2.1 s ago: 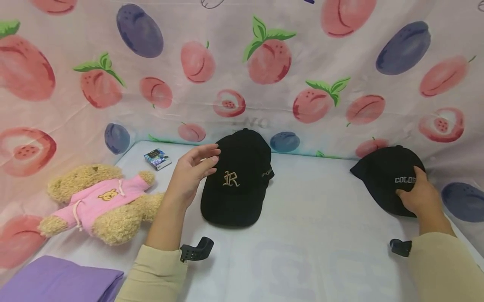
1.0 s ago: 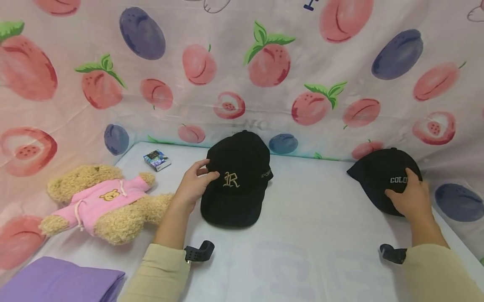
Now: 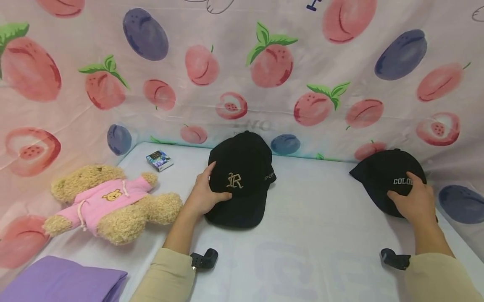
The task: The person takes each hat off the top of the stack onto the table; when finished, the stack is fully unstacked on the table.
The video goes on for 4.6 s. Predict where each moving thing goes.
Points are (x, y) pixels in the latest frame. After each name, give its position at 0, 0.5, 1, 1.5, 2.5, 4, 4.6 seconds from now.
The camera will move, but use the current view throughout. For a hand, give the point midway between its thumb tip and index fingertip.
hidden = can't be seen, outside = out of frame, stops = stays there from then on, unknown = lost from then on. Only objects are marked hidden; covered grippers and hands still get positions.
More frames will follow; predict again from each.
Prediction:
right hand: (404, 182) (400, 177) (388, 171) (373, 169) (348, 167) (314, 168) (297, 167)

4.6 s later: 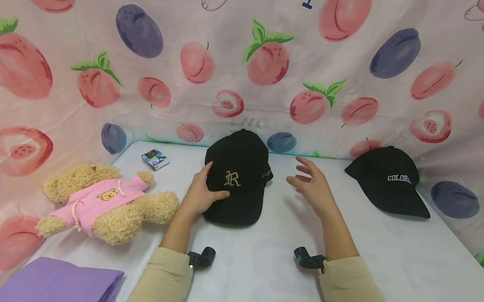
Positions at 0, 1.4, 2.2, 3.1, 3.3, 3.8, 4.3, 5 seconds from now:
black cap with gold R emblem: (235, 177) (235, 177) (236, 177) (239, 175) (239, 174) (243, 172) (247, 169) (254, 164)
right hand: (293, 165) (265, 174) (259, 180) (261, 175) (263, 173) (265, 171) (270, 166) (278, 161)

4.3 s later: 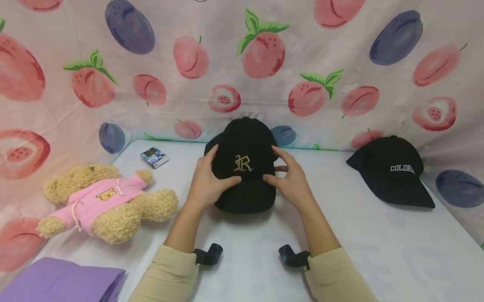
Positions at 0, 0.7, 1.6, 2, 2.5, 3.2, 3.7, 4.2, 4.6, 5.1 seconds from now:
black cap with gold R emblem: (245, 164) (252, 160) (267, 160) (272, 162) (279, 162) (290, 164) (297, 167) (304, 171) (304, 172) (305, 175)
left hand: (230, 160) (236, 155) (251, 157) (257, 159) (264, 160) (274, 161) (280, 163) (288, 167) (289, 168) (288, 172)
right hand: (269, 161) (277, 156) (292, 155) (297, 156) (304, 157) (314, 158) (320, 160) (327, 164) (326, 167) (326, 170)

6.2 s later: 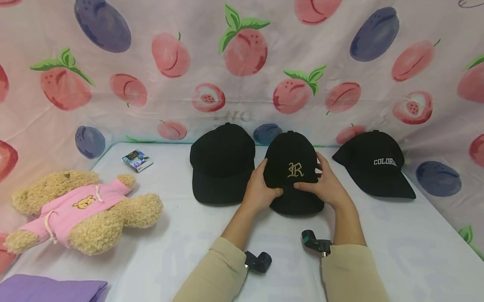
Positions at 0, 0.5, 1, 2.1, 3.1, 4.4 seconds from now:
black cap with gold R emblem: (293, 172) (293, 171) (293, 171) (296, 169) (302, 165) (312, 160)
left hand: (275, 172) (275, 173) (274, 173) (273, 176) (257, 165) (215, 153)
right hand: (306, 167) (308, 166) (307, 166) (311, 164) (317, 161) (328, 158)

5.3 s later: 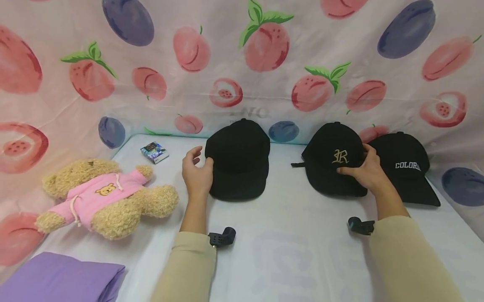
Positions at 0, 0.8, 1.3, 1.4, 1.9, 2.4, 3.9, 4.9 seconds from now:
black cap with gold R emblem: (335, 159) (340, 158) (345, 157) stops
left hand: (207, 153) (208, 153) (208, 153) (209, 154) (214, 156) (217, 161) (219, 163) unknown
right hand: (352, 156) (358, 155) (362, 154) (363, 154) (365, 154) (363, 153) (328, 145) (296, 146)

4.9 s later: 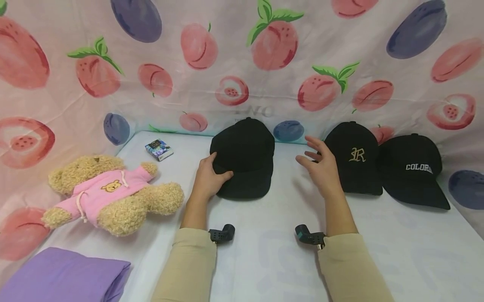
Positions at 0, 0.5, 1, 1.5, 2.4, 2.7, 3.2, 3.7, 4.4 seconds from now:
right hand: (302, 146) (290, 148) (277, 150) (271, 154) (267, 162) (266, 163) (262, 162) stops

